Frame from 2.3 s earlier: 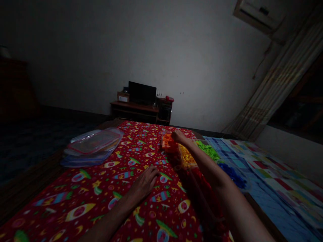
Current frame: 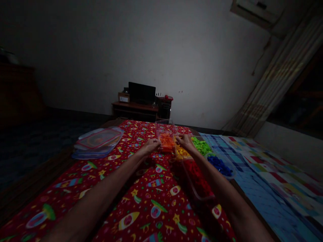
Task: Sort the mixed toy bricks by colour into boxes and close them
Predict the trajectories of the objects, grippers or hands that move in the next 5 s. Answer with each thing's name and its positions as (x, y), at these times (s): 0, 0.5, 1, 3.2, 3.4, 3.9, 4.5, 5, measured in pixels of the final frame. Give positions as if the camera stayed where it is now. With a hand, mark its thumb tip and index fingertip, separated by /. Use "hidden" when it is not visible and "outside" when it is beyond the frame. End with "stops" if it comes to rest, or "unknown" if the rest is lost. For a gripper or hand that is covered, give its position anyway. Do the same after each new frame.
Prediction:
clear box of orange bricks: (167, 144) (167, 143) (165, 146) (161, 150) stops
clear square lid: (165, 131) (167, 137) (165, 140) (161, 145) stops
right hand: (177, 138)/(176, 142) (177, 144)/(177, 144) (175, 147)/(174, 149) (165, 136)/(167, 134) (158, 136)/(158, 137) (159, 138)/(157, 136) (169, 134)/(166, 135) (209, 148)/(204, 147)

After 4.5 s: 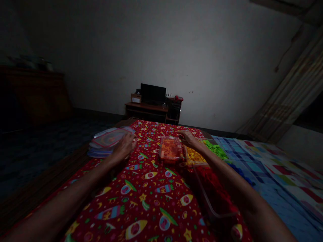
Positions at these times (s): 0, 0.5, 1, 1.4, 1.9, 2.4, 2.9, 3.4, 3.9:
pink-rimmed clip lid: (111, 138) (117, 136) (142, 149) (180, 167) (207, 193) (205, 193) (201, 193) (200, 192) (199, 191)
clear box of red bricks: (213, 192) (213, 192) (214, 190) (207, 194) (201, 208) stops
left hand: (137, 142)/(137, 143) (115, 143)/(117, 144) unknown
right hand: (179, 136)/(177, 137) (227, 155)/(220, 152) (220, 219)/(216, 220) (208, 225)/(202, 222) (233, 214)/(227, 220) (241, 212)/(239, 225) (209, 199)/(209, 178) (207, 198)/(208, 179) (208, 199)/(207, 181)

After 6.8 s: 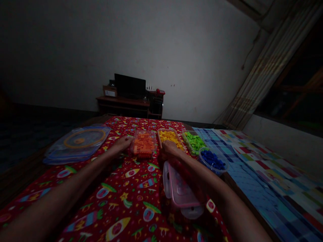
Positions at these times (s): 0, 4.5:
round yellow-rimmed lid: (84, 138) (210, 162)
left hand: (133, 139)/(130, 145) (196, 153)/(194, 149)
right hand: (162, 149)/(163, 148) (220, 153)/(216, 157)

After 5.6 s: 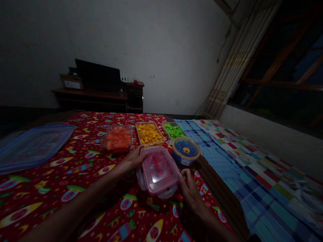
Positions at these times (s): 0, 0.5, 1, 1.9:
left hand: (150, 152)/(147, 147) (143, 151)/(143, 147) (145, 156)/(143, 151) (147, 158)/(145, 155)
right hand: (180, 175)/(180, 179) (194, 166)/(194, 175) (174, 176)/(169, 164) (168, 179)/(163, 168)

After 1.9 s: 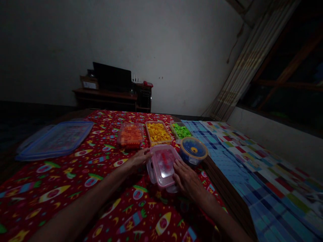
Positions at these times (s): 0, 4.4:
small blue-rimmed rectangular lid: (63, 136) (157, 131)
left hand: (157, 154)/(155, 152) (154, 141)/(154, 140)
right hand: (176, 176)/(172, 165) (182, 145)/(176, 130)

